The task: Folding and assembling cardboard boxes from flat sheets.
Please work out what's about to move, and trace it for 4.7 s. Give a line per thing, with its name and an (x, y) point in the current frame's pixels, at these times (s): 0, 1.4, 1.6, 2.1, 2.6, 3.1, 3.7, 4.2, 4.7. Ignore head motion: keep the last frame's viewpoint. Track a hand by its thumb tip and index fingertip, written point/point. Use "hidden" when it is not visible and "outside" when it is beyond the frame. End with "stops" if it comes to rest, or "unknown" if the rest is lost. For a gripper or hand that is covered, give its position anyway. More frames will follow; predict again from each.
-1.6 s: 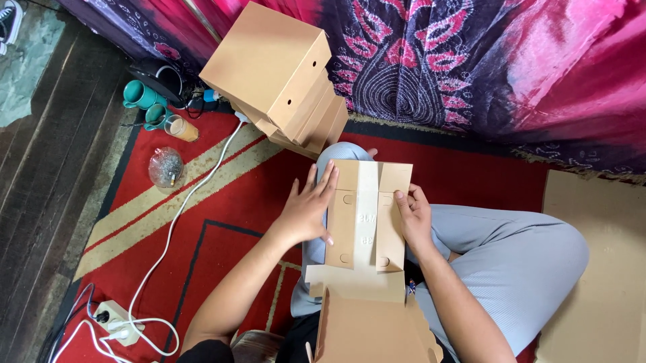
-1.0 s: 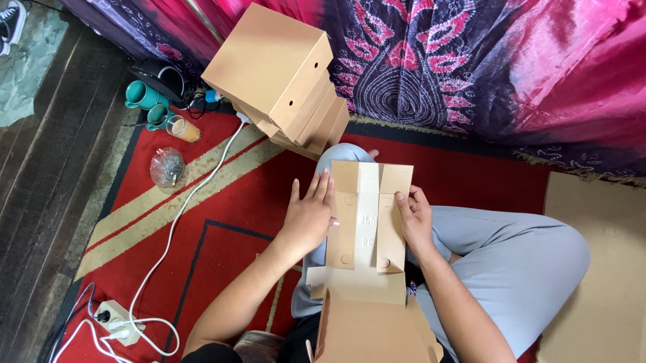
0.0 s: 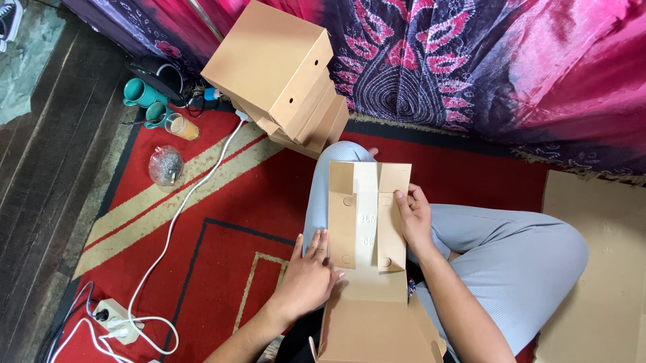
left hand: (341, 272)/(328, 262) (324, 195)/(317, 177) (319, 198)/(313, 181) (325, 199)/(319, 184) (322, 197)/(313, 177) (321, 199)/(308, 172) (319, 199)/(306, 174) (321, 199)/(310, 176) (322, 200)/(312, 177)
right hand: (398, 195)/(398, 187) (401, 208)/(417, 170) (412, 205)/(418, 172) (416, 198)/(421, 175) (413, 194)/(417, 184) stops

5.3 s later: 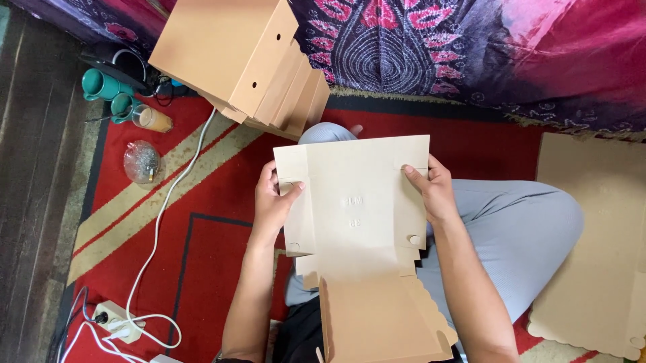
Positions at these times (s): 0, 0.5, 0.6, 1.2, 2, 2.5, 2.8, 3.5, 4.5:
left hand: (305, 189)/(287, 161) (304, 189)/(287, 162) (304, 189)/(289, 163) (307, 185)/(295, 167) (299, 184)/(296, 177) (287, 175)/(289, 172) (286, 175)/(285, 168) (289, 163)/(287, 153) (275, 171)/(273, 163)
right hand: (407, 167)/(409, 159) (406, 167)/(409, 158) (406, 167)/(408, 159) (406, 168)/(410, 163) (407, 171)/(409, 164) (413, 168)/(412, 161) (421, 163)/(418, 160) (457, 172)/(457, 166) (415, 166)/(414, 160)

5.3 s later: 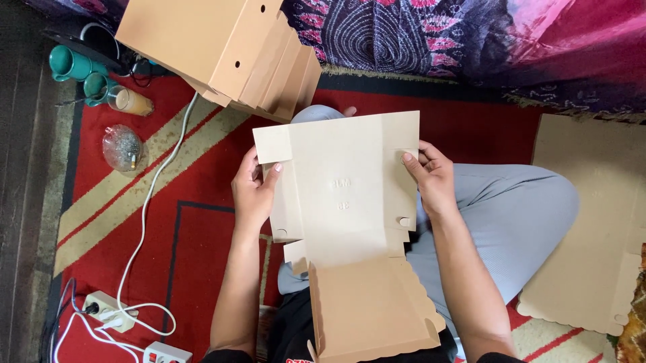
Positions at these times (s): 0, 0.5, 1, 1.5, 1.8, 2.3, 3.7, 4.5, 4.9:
left hand: (280, 166)/(264, 142) (286, 169)/(278, 152) (286, 166)/(290, 150) (297, 167)/(297, 149) (302, 166)/(300, 149) (316, 167)/(311, 149) (310, 159)/(312, 158) (310, 158)/(292, 162) (313, 156)/(299, 156)
right hand: (405, 154)/(406, 142) (401, 159)/(406, 139) (388, 169)/(383, 147) (383, 175)/(379, 149) (382, 176)/(377, 149) (369, 173)/(364, 149) (375, 152)/(373, 147) (381, 153)/(377, 153) (384, 154)/(379, 150)

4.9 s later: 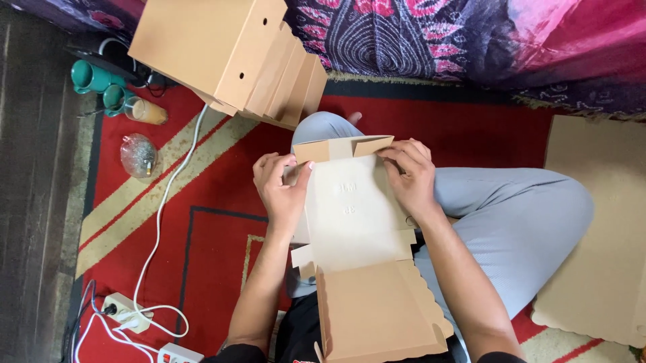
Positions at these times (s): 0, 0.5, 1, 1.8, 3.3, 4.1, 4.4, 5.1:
left hand: (314, 162)/(300, 162) (308, 163)/(299, 160) (304, 163)/(295, 156) (301, 165)/(298, 155) (306, 173)/(307, 161) (314, 179)/(310, 154) (309, 186)/(302, 149) (300, 192)/(297, 157)
right hand: (385, 158)/(379, 155) (390, 158)/(383, 152) (395, 159)/(400, 139) (386, 159)/(396, 126) (373, 162)/(373, 146) (379, 165)/(377, 141) (387, 172)/(385, 134) (392, 178)/(392, 133)

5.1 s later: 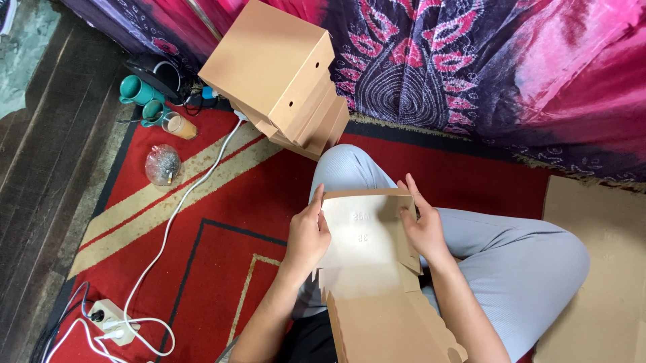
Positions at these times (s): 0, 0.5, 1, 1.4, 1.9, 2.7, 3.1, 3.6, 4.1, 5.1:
brown and cream cardboard box blank: (368, 269) (368, 271) (367, 274) (367, 274) (368, 275) (371, 277) (372, 278) (371, 279) (371, 281) (355, 278)
left hand: (319, 216)/(322, 184) (318, 216)/(321, 189) (318, 220)/(322, 193) (316, 217)/(319, 196) (317, 216)/(322, 198) (327, 213)/(325, 203) (330, 213)/(324, 205) (322, 214)/(326, 204) (319, 218)/(324, 206) (302, 214)/(302, 201)
right hand: (405, 214)/(409, 174) (399, 213)/(397, 185) (403, 213)/(396, 189) (399, 213)/(394, 190) (402, 212)/(394, 195) (408, 211)/(398, 201) (409, 216)/(397, 204) (406, 216)/(403, 208) (405, 216)/(403, 207) (389, 211)/(377, 196)

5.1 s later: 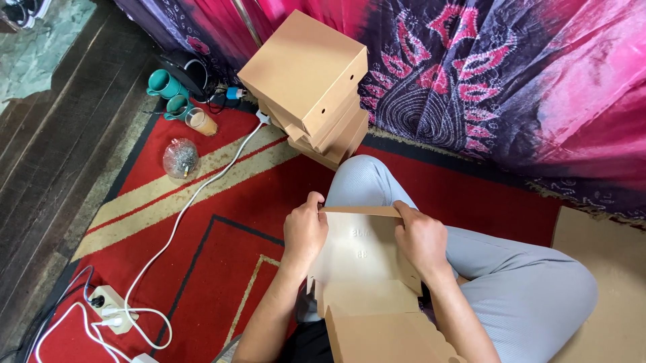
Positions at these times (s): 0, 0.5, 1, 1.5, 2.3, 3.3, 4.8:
right hand: (405, 222)/(395, 206) (399, 210)/(389, 192) (398, 213)/(388, 192) (401, 216)/(394, 205) (400, 213)/(395, 204) (398, 211)/(401, 205) (399, 211)/(392, 195)

